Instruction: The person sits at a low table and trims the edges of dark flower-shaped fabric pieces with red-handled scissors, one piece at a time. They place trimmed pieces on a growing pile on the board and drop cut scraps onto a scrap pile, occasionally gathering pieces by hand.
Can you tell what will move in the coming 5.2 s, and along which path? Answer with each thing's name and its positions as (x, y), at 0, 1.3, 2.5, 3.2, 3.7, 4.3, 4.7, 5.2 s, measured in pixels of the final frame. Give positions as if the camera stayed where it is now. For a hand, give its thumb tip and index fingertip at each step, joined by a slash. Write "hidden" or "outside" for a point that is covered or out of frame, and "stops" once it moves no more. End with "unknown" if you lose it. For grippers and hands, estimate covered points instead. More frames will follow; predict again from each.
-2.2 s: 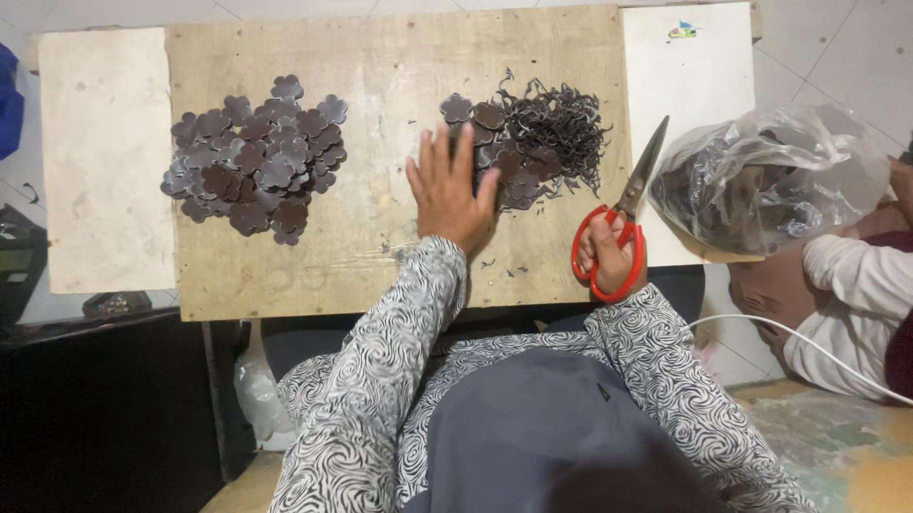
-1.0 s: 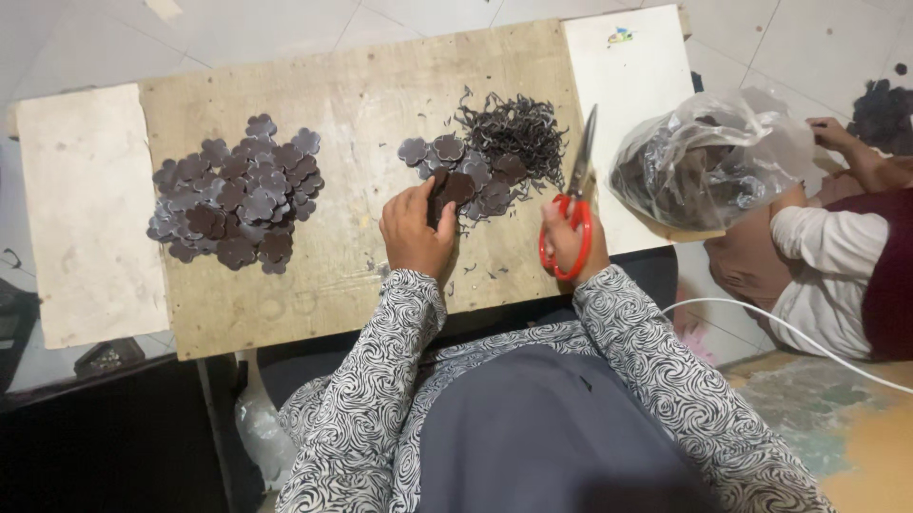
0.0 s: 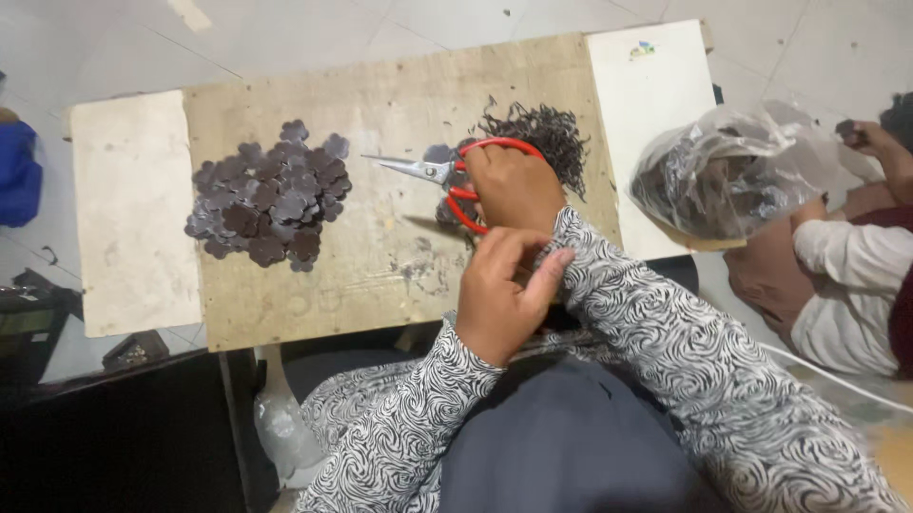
red-handled scissors: (449, 174) (481, 178) (556, 191) (542, 195) (545, 195) (553, 189) (560, 190) (561, 192)
dark brown flower-shaped fabric piece: hidden hidden (478, 205) (475, 202) (475, 211) (480, 206) (452, 237) (450, 242)
left hand: (565, 256)/(542, 240) (503, 251)/(498, 245) (489, 222)/(458, 183) (479, 215)/(468, 182) (476, 217)/(473, 198) (474, 217)/(472, 193) (446, 218)/(476, 216) (442, 219)/(489, 213)
right hand: (478, 198)/(478, 169) (490, 209)/(501, 176) (548, 211)/(569, 196) (540, 217)/(557, 192) (542, 215)/(560, 193) (551, 210)/(569, 193) (553, 210)/(572, 190) (553, 213)/(573, 198)

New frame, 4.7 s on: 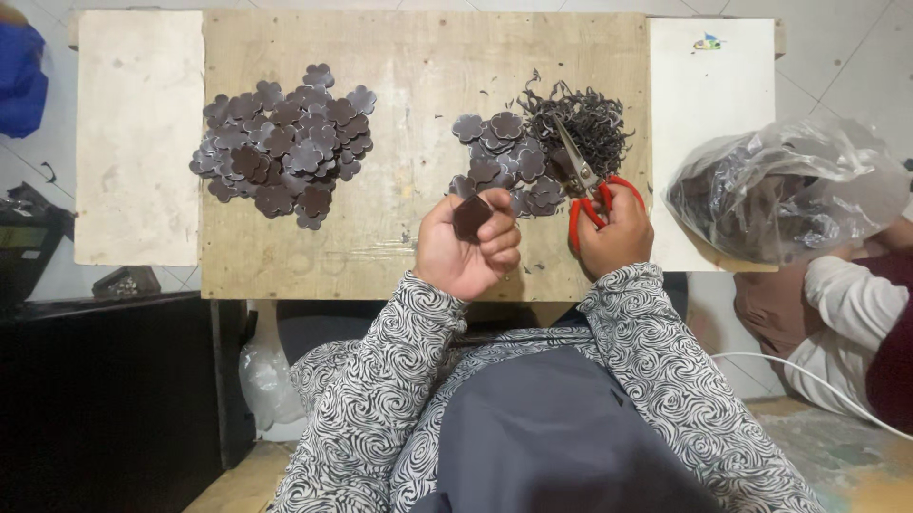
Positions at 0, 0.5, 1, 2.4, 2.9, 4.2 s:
red-handled scissors: (589, 184) (590, 186) (569, 234) (548, 257) (548, 259) (545, 267)
dark brown flower-shaped fabric piece: (472, 217) (469, 222) (509, 193) (523, 196) stops
left hand: (468, 195)/(502, 198) (463, 196)/(516, 197) (502, 199)/(503, 191) (522, 211)/(517, 212) (521, 214)/(516, 212) (515, 212)/(511, 205)
right hand: (579, 204)/(602, 186) (578, 207)/(602, 194) (562, 259)/(548, 239) (552, 282)/(517, 269) (551, 283)/(525, 285) (543, 287)/(526, 293)

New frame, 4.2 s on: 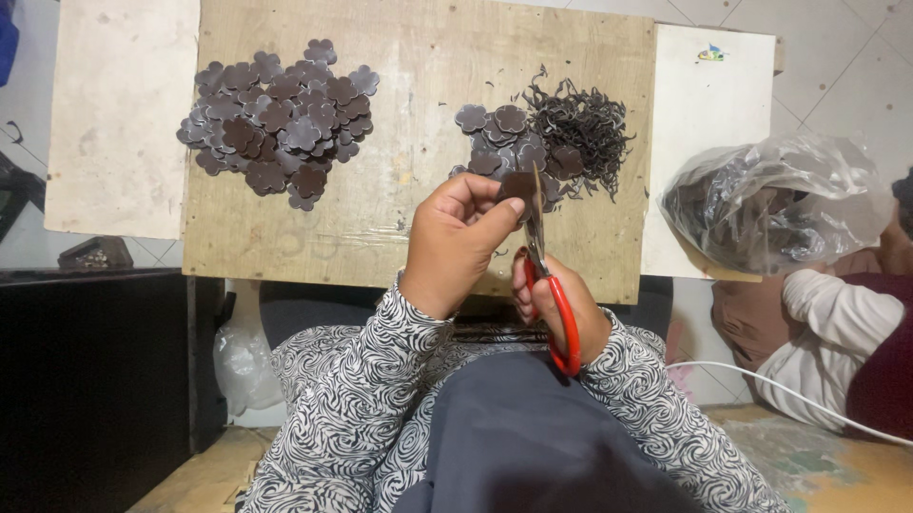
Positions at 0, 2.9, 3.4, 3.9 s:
red-handled scissors: (541, 264) (551, 255) (552, 255) (564, 260)
dark brown flower-shaped fabric piece: (521, 192) (539, 191) (540, 191) (555, 192)
right hand: (539, 283)/(519, 288) (550, 277)/(529, 281) (553, 279)/(528, 278) (568, 282)/(534, 281)

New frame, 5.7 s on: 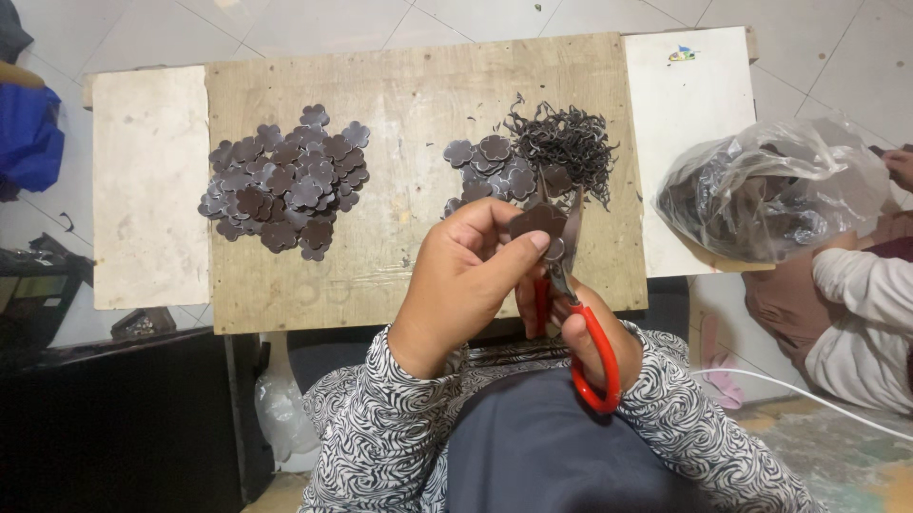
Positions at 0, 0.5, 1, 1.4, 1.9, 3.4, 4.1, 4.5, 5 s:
red-handled scissors: (562, 285) (561, 283) (565, 278) (560, 278) (562, 276) (560, 275) (552, 276) stops
dark brown flower-shaped fabric piece: (538, 228) (537, 230) (543, 236) (542, 237) (545, 234) (538, 231) (515, 225) (500, 220) (510, 222)
left hand: (537, 239)/(535, 241) (538, 233)/(536, 230) (543, 239)/(538, 240) (540, 242)/(536, 248) (541, 241)/(537, 250) (528, 229)/(529, 233) (507, 218)/(511, 219) (499, 210)/(502, 209) (516, 223)/(514, 215)
right hand: (580, 324)/(520, 279) (581, 319)/(520, 285) (583, 314)/(522, 286) (575, 305)/(524, 298) (564, 298)/(532, 300) (560, 299)/(538, 306) (547, 303)/(537, 316) (542, 306)/(539, 323) (549, 301)/(525, 306)

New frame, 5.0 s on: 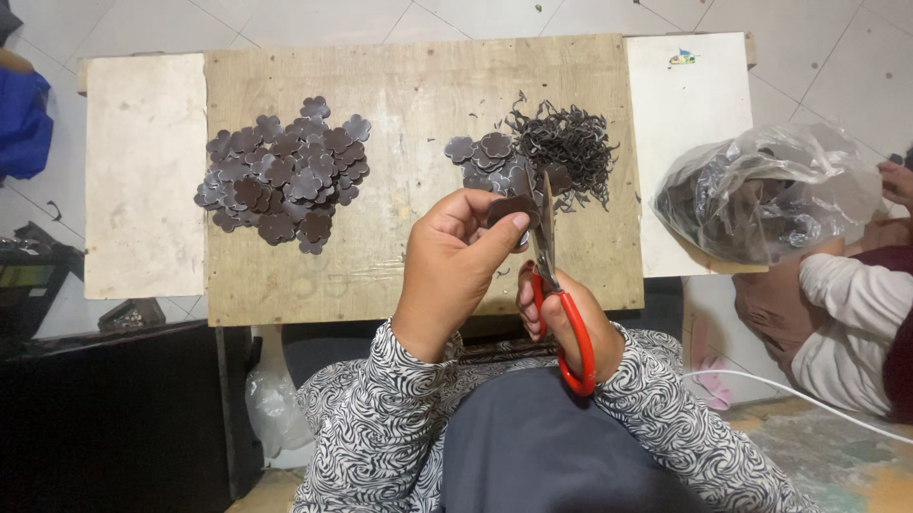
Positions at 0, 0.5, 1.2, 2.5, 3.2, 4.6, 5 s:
left hand: (519, 219)/(516, 212) (524, 219)/(520, 214) (510, 216)/(501, 195) (504, 216)/(488, 183) (500, 213)/(484, 180) (517, 224)/(503, 192) (521, 229)/(513, 220)

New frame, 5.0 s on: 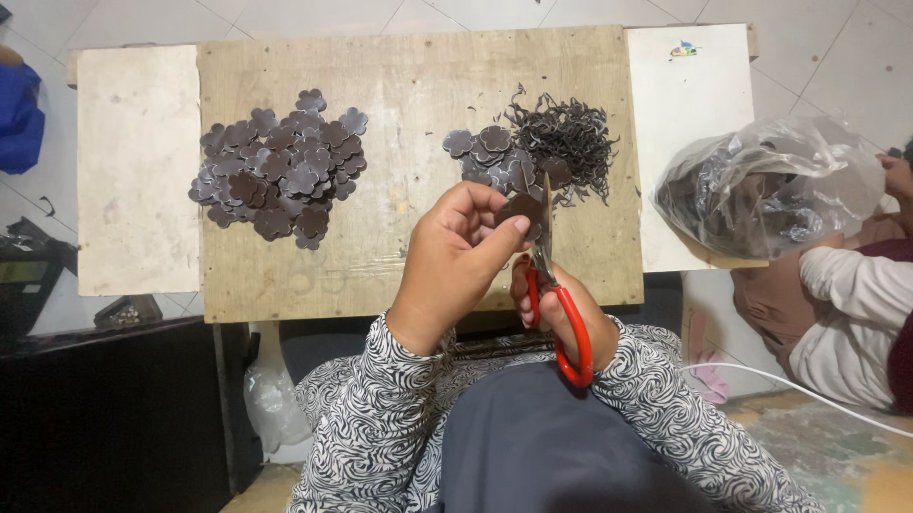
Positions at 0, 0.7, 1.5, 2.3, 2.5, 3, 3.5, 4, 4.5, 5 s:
right hand: (552, 294)/(519, 294) (550, 296)/(516, 296) (550, 301)/(509, 298) (549, 296)/(518, 298) (549, 296)/(517, 298) (549, 295)/(516, 295) (544, 292)/(515, 295) (537, 290)/(516, 295) stops

